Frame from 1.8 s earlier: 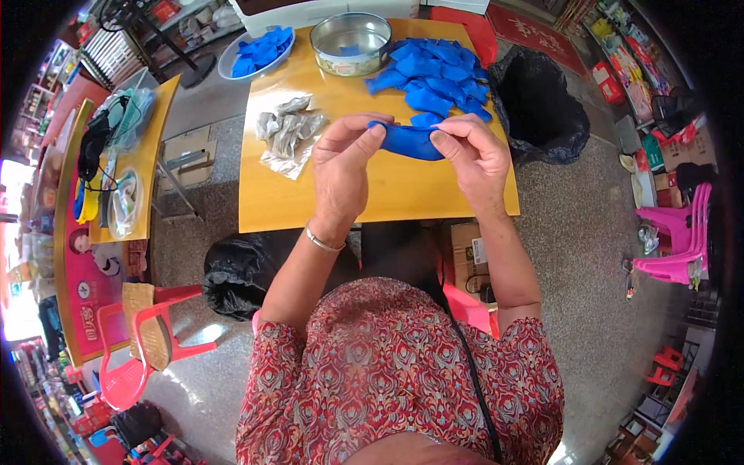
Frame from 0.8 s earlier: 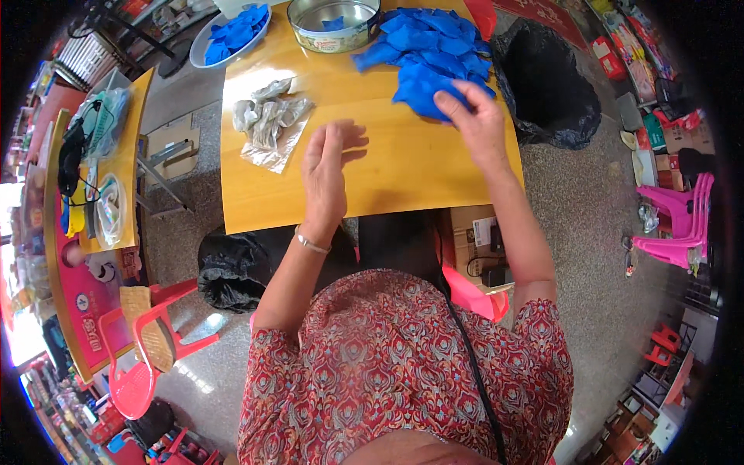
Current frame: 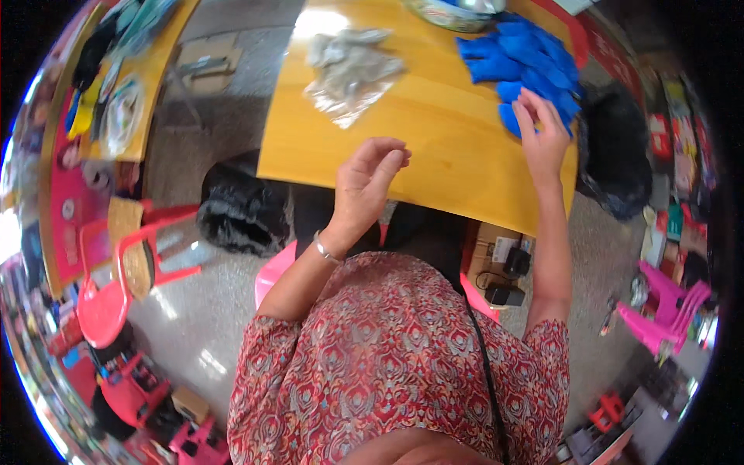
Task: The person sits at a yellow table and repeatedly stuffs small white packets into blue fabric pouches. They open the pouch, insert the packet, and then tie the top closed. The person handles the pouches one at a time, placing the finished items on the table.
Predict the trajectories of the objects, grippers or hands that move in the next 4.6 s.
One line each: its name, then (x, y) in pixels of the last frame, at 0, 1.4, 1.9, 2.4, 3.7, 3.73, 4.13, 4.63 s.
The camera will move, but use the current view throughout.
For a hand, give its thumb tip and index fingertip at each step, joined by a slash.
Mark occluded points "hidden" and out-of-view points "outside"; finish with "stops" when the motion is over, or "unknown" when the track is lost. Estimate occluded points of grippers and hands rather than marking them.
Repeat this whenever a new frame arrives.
blue fish-shaped fabric pouch: outside outside outside (419, 117) (398, 162) (397, 164) (393, 176) (402, 161)
left hand: (395, 155)/(400, 147) (217, 202)/(220, 197) (235, 189)/(238, 183) (396, 117)/(404, 113) (376, 159)/(390, 152) (375, 160)/(389, 152) (368, 152)/(388, 154) (379, 164)/(367, 152)
right hand: (517, 106)/(522, 94) outside outside (421, 118)/(417, 83) (422, 166)/(425, 163) (420, 169)/(422, 166) (418, 183)/(410, 178) (415, 171)/(418, 167)

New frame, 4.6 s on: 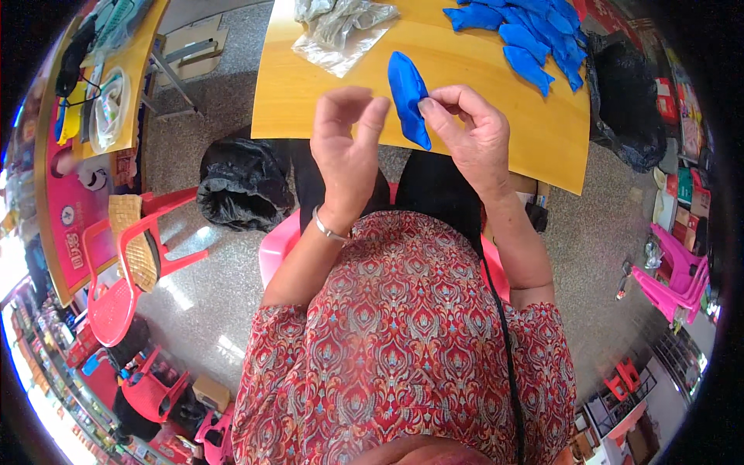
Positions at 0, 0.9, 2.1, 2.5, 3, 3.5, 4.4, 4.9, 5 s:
blue fish-shaped fabric pouch: (408, 99) (354, 96) (423, 123) (416, 153) (418, 122) (420, 88) (426, 81) (433, 92) (434, 99)
small translucent white packet: outside outside (481, 65) (443, 132) (447, 106) (449, 99) (452, 119) (460, 110) (462, 107)
left hand: (383, 101)/(370, 92) (349, 99)/(345, 102) (415, 102)/(416, 91) (427, 95)/(436, 99) (414, 86)/(418, 74) (401, 87)/(398, 71) (415, 92)/(416, 89) (426, 107)/(428, 103) (429, 108)/(431, 104)
right hand: (424, 106)/(425, 103) (372, 34)/(372, 26) (515, 74)/(496, 48) (470, 126)/(458, 114) (440, 108)/(436, 78) (429, 112)/(442, 75) (438, 125)/(445, 87) (441, 114)/(444, 100) (445, 110)/(450, 98)

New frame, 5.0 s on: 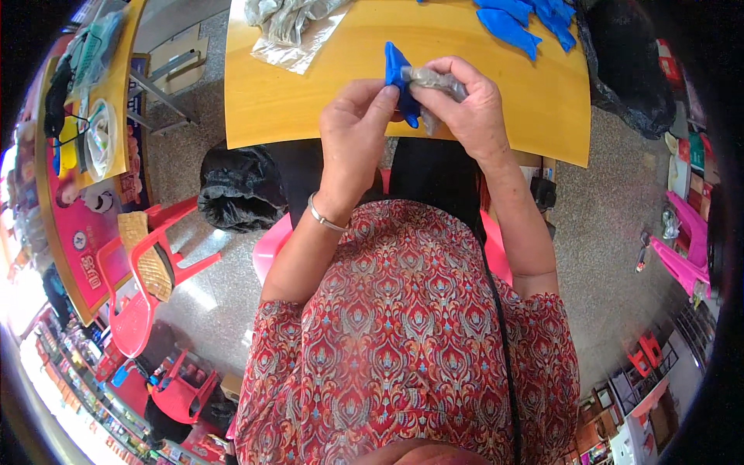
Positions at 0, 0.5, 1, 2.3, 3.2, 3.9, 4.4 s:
blue fish-shaped fabric pouch: (399, 80) (392, 78) (400, 87) (402, 80) (412, 80) (406, 79) (421, 99)
small translucent white packet: (434, 84) (432, 85) (443, 101) (443, 105) (438, 108) (442, 109) (455, 125)
left hand: (394, 92)/(398, 86) (390, 86)/(390, 82) (401, 97)/(398, 95) (415, 103)/(413, 100) (405, 103)/(403, 98) (426, 111)/(418, 109) (431, 135)/(423, 132)
right hand: (414, 90)/(419, 76) (414, 92)/(411, 58) (417, 90)/(415, 84) (428, 107)/(421, 89) (432, 109)/(424, 94) (441, 103)/(428, 85) (443, 114)/(440, 92)

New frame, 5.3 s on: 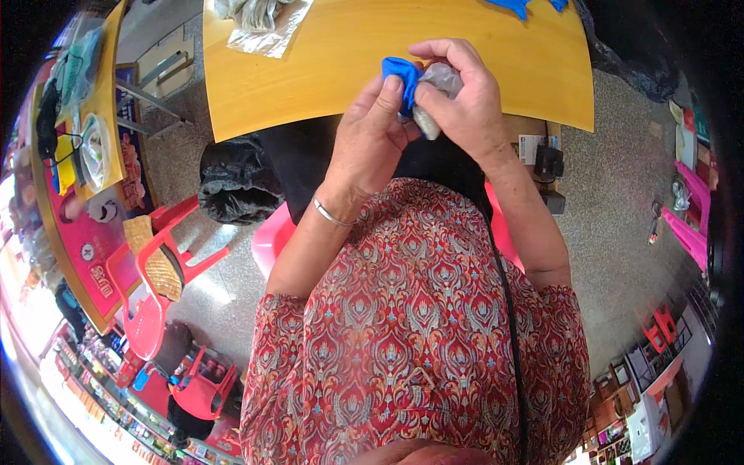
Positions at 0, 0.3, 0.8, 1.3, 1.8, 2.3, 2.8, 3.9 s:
blue fish-shaped fabric pouch: (401, 80) (401, 104) (397, 101) (399, 118) (408, 117) (415, 94) (414, 113) (392, 93)
small translucent white packet: (436, 93) (429, 109) (430, 111) (428, 121) (441, 122) (444, 111) (448, 109) (428, 102)
left hand: (386, 77)/(414, 70) (380, 84)/(415, 84) (374, 91)/(411, 90) (381, 100)/(414, 101) (393, 113)/(404, 104) (404, 116)/(396, 109) (403, 117)/(398, 116) (409, 105)/(400, 75)
right hand: (416, 83)/(418, 53) (426, 96)/(415, 50) (422, 138)/(418, 107) (417, 140)/(417, 91) (420, 125)/(419, 89) (425, 110)/(430, 77) (425, 102)/(427, 78) (412, 70)/(412, 71)

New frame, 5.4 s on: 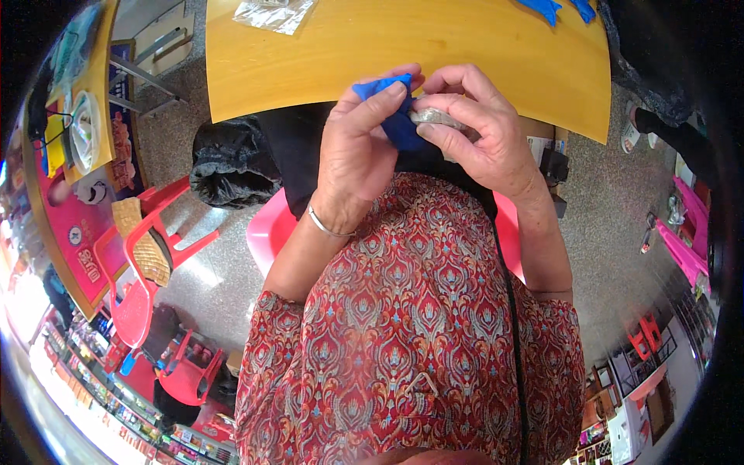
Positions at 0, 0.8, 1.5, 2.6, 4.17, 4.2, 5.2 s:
blue fish-shaped fabric pouch: (393, 108) (393, 103) (397, 71) (414, 47) (429, 36) (429, 37) (399, 44)
small translucent white packet: (438, 119) (430, 127) (441, 105) (438, 70) (425, 81) (425, 81) (427, 89)
left hand: (395, 87)/(403, 68) (355, 77)/(403, 50) (394, 83)/(428, 59) (399, 81)/(385, 69) (399, 68)/(400, 66) (399, 69)/(400, 67) (404, 79)/(402, 83)
right hand: (427, 129)/(424, 108) (420, 127)/(402, 107) (435, 102)/(418, 81) (412, 73)/(412, 58) (428, 62)/(432, 43) (427, 63)/(432, 45) (414, 58)/(433, 45)

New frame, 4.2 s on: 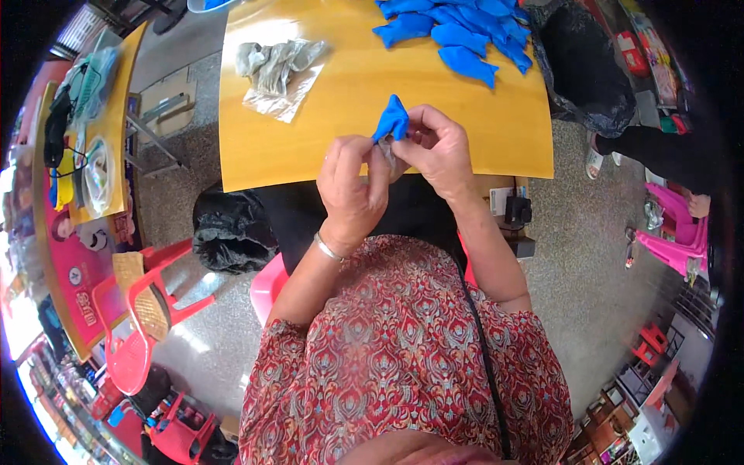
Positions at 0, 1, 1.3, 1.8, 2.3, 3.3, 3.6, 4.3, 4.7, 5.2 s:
blue fish-shaped fabric pouch: (392, 120) (371, 127) (352, 123) (355, 134) (368, 120) (373, 168) (365, 169) (380, 194) (393, 168) (362, 174)
small translucent white packet: (391, 155) (393, 160) (371, 157) (385, 166) (400, 156) (402, 186) (396, 187) (398, 193) (409, 171) (387, 179)
left hand: (372, 147)/(372, 146) (376, 154)/(375, 157) (353, 144)/(360, 147) (367, 164)/(364, 170) (342, 128)/(346, 114) (368, 169)/(388, 164) (371, 175)/(384, 169) (368, 174)/(391, 175) (378, 180)/(367, 170) (348, 164)/(360, 159)
right hand: (392, 140)/(395, 125) (383, 137)/(396, 125) (373, 171)/(369, 141) (387, 176)/(368, 144) (392, 159)/(372, 123) (386, 178)/(388, 148) (384, 180)/(384, 152) (412, 196)/(380, 176) (396, 182)/(382, 158) (370, 203)/(373, 148)

